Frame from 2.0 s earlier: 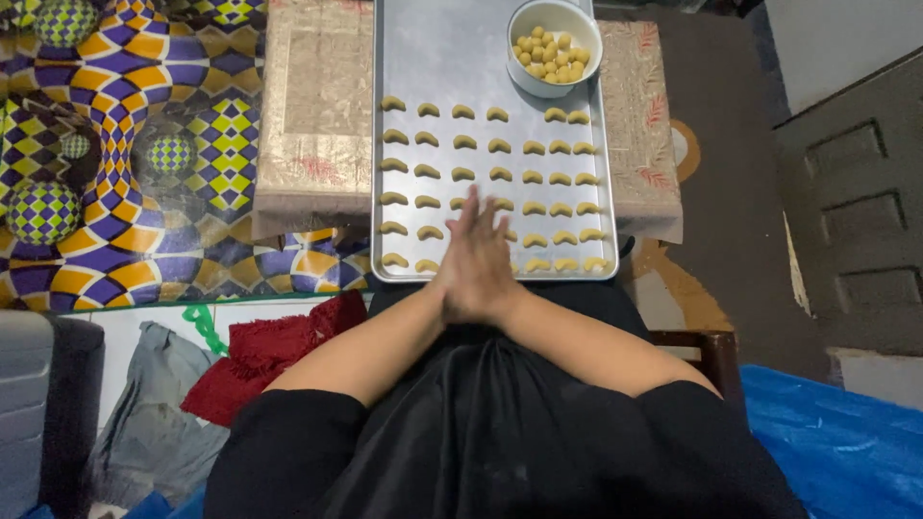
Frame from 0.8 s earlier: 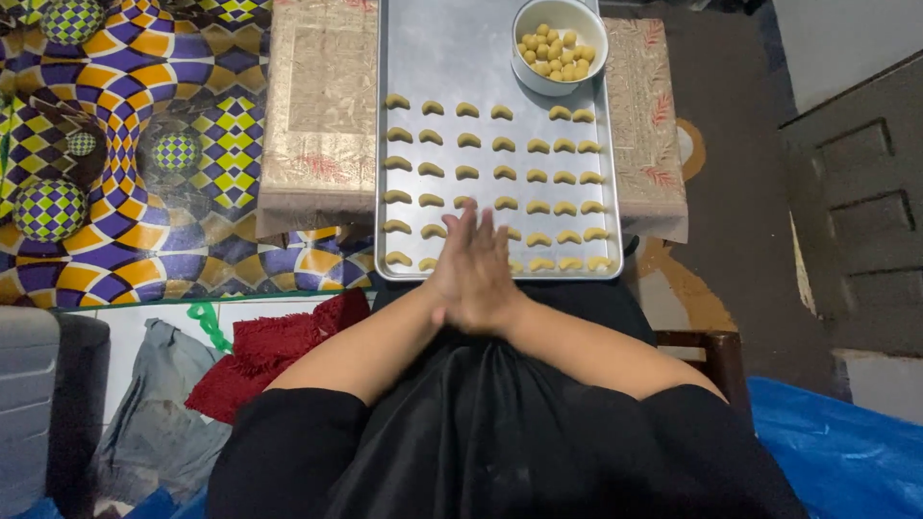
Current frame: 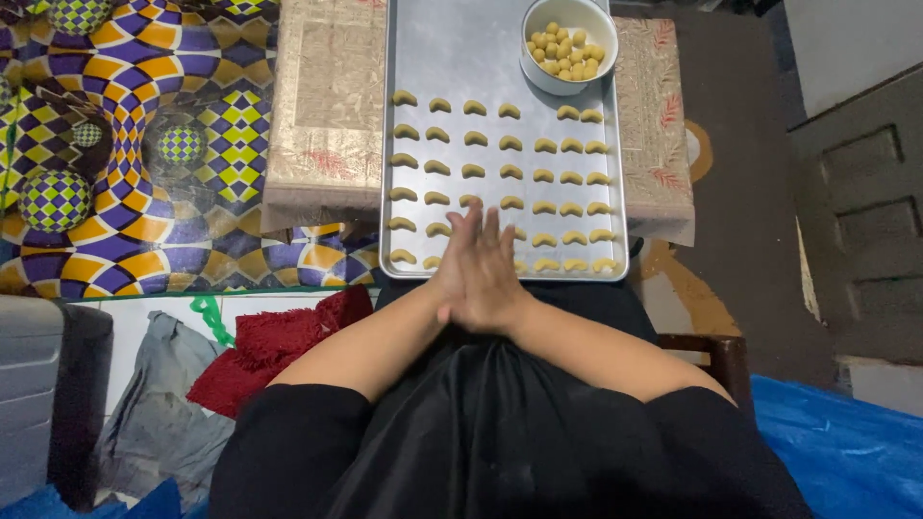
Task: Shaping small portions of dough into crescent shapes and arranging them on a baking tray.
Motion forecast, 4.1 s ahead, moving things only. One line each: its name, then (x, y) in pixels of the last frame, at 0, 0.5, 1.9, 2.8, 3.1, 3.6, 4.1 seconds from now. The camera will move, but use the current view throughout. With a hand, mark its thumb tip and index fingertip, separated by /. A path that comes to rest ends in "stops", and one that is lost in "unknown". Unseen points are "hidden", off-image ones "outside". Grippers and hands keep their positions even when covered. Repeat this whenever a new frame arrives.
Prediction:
left hand: (442, 207)/(483, 200) (418, 196)/(489, 190) (440, 212)/(494, 208) (443, 207)/(512, 224) (416, 198)/(489, 195) (429, 210)/(492, 201) (443, 219)/(486, 207)
right hand: (434, 321)/(466, 212) (440, 318)/(472, 216) (473, 249)/(518, 174) (463, 258)/(518, 173) (456, 267)/(502, 193) (479, 247)/(516, 178) (474, 245)/(519, 170)

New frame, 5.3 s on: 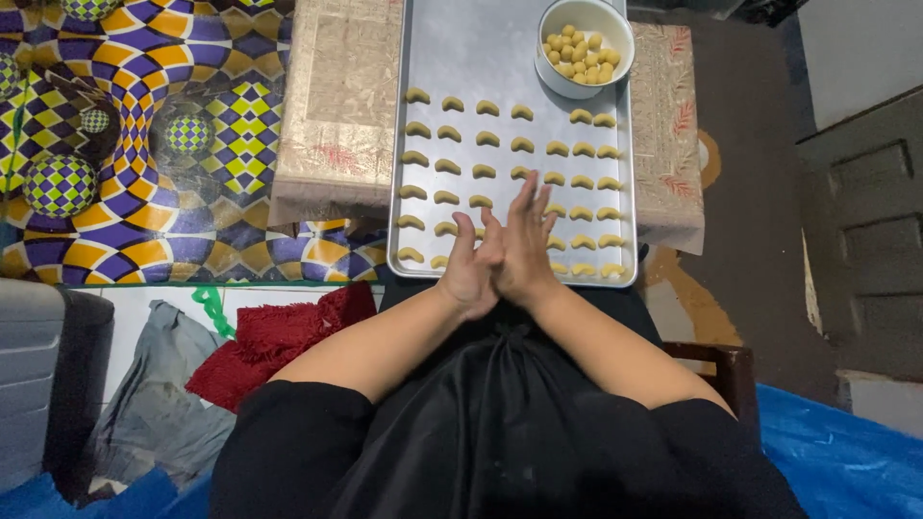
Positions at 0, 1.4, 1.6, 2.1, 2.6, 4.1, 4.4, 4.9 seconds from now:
crescent dough piece: hidden (491, 259) (485, 255) (487, 268) (491, 264) (490, 253) (497, 223) (543, 129)
left hand: (444, 216)/(494, 204) (429, 202)/(505, 205) (418, 203)/(480, 200) (468, 194)/(480, 195) (469, 207)/(478, 203) (483, 221)/(491, 223) (469, 207)/(484, 213) (471, 182)/(477, 186)
right hand: (487, 265)/(530, 179) (521, 206)/(526, 163) (498, 263)/(506, 225) (486, 277)/(486, 260) (487, 270)/(487, 257) (491, 245)/(489, 239) (503, 214)/(507, 209) (551, 126)/(555, 115)

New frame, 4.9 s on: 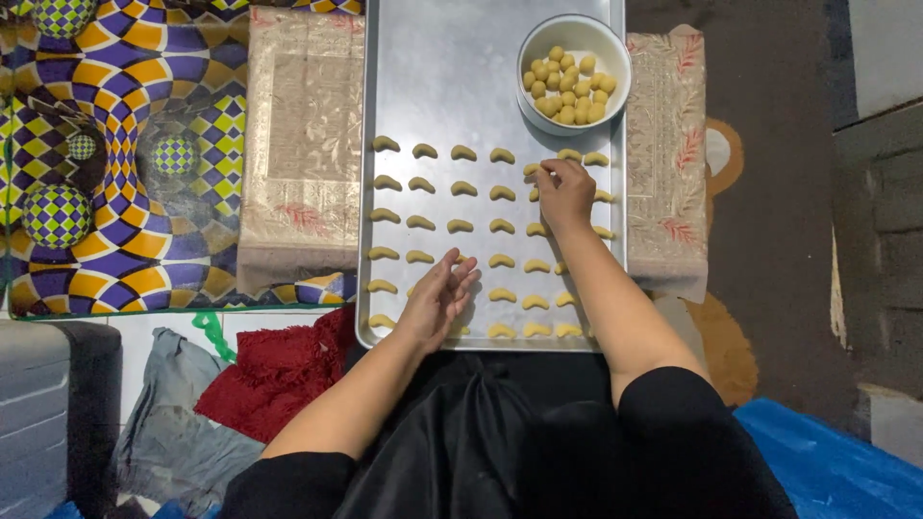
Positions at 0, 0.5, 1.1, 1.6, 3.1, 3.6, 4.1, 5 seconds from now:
metal baking tray: (493, 161) (493, 161) (493, 161) (493, 161) (478, 179) (434, 159) (396, 119) (390, 135)
crescent dough piece: (532, 170) (534, 161) (533, 156) (393, 151) stops
left hand: (441, 259)/(453, 250) (465, 238)/(470, 228) (473, 254)/(476, 242) (464, 263)/(467, 248) (328, 286)/(343, 288) (245, 238)/(254, 242) (445, 269)/(454, 282) (401, 264)/(412, 271)
right hand: (538, 175)/(542, 164) (532, 178)/(542, 162) (533, 171)/(534, 158) (550, 206)/(557, 191) (601, 256)/(600, 265) (503, 273)/(501, 280) (500, 229)/(499, 231) (594, 151)/(606, 144)

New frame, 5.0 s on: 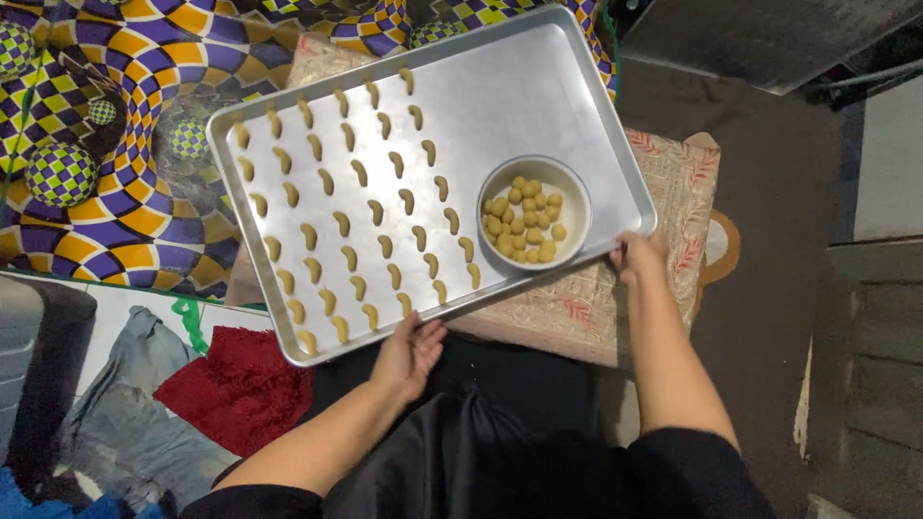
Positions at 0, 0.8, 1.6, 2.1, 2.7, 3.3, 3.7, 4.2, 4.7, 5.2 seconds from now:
metal baking tray: (430, 176) (445, 158) (479, 188) (479, 186) (535, 213) stops
round white bowl: (534, 212) (534, 212) (534, 212) (534, 212) (534, 212) (471, 416) (485, 437) (488, 446) (488, 440) (483, 431)
handful of dough balls: hidden hidden hidden hidden hidden (480, 321) (482, 324) (466, 338) (562, 311) (565, 308)
left hand: (415, 310)/(424, 315) (459, 299)/(443, 289) (366, 254)/(356, 238) (389, 296)/(383, 284) (386, 265)/(385, 246) (447, 367)/(434, 351) (455, 378)/(441, 361) (445, 365)/(439, 354) (437, 359)/(434, 333) (438, 339)/(438, 319)
right hand: (622, 233)/(635, 228) (611, 272)/(624, 272) (542, 374)/(547, 382) (611, 256)/(623, 254) (607, 327)/(633, 322) (473, 350)/(505, 326) (456, 354)/(492, 322) (448, 371)/(461, 339) (537, 337)/(554, 308) (555, 328)/(560, 318)

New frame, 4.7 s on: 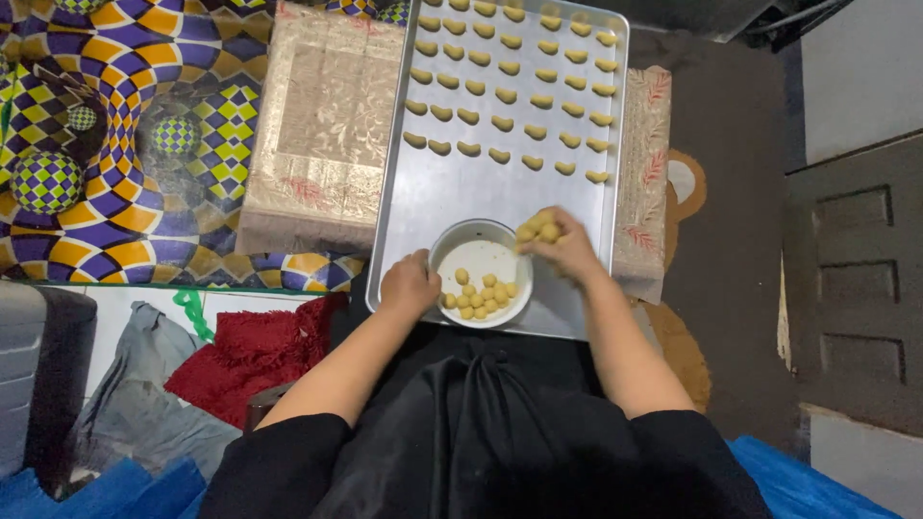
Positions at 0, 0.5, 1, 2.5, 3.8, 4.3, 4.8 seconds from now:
round white bowl: (480, 272) (475, 265) (497, 281) (444, 236) (322, 156) (323, 148) (333, 156)
handful of dough balls: (480, 298) (480, 298) (470, 316) (553, 264) (480, 263) (467, 233) (467, 233)
small dough ball: hidden hidden hidden (339, 195) (339, 195) (339, 195) (358, 185)
left hand: (429, 274)/(423, 257) (427, 254)/(425, 241) (465, 251)/(465, 238) (397, 251)/(385, 240) (315, 178)/(270, 173) (306, 192)/(279, 173) (314, 197)/(293, 182)
right hand: (519, 243)/(530, 216) (534, 235)/(537, 225) (456, 282)/(460, 266) (549, 246)/(546, 227) (483, 246)/(483, 230) (358, 197)/(345, 183) (357, 189)/(348, 176)

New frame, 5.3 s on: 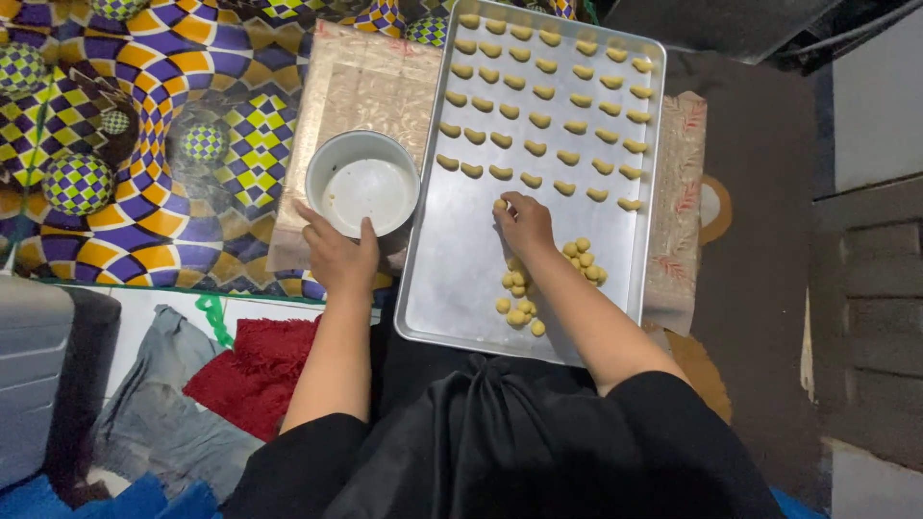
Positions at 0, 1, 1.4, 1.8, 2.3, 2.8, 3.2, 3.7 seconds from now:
small dough ball: hidden hidden hidden (556, 257) (593, 231) stops
left hand: (366, 223)/(299, 207) (419, 257)/(404, 251) (406, 267)/(395, 265) (405, 275)/(395, 272) (407, 279)/(386, 271) (449, 236)/(447, 224) (489, 199)/(491, 186) (488, 188)/(489, 181)
right hand: (498, 209)/(503, 198) (468, 177)/(473, 165) (546, 231)/(565, 219) (553, 265)/(553, 251) (583, 234)/(593, 223) (554, 207)/(567, 183) (551, 201)/(559, 188) (518, 197)/(524, 187)

